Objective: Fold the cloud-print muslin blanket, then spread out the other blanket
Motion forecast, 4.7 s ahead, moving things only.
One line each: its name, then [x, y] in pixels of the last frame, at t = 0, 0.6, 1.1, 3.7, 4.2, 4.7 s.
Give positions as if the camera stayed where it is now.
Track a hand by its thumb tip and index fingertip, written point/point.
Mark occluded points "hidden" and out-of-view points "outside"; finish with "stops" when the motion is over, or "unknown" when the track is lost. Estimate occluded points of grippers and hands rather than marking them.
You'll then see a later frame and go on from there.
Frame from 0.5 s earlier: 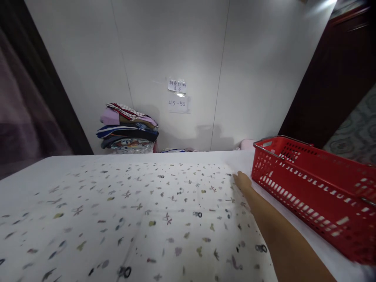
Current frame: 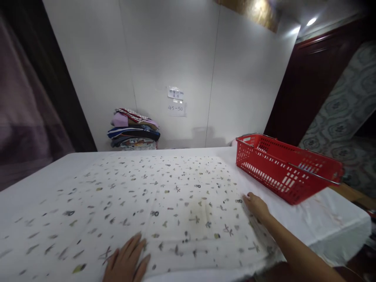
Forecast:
white patterned muslin blanket: [147, 200] [145, 194] [142, 195] [150, 188] [155, 190] [156, 199]
right hand: [245, 196]/[247, 198] [266, 232]/[268, 236] [274, 241]/[272, 235] unknown

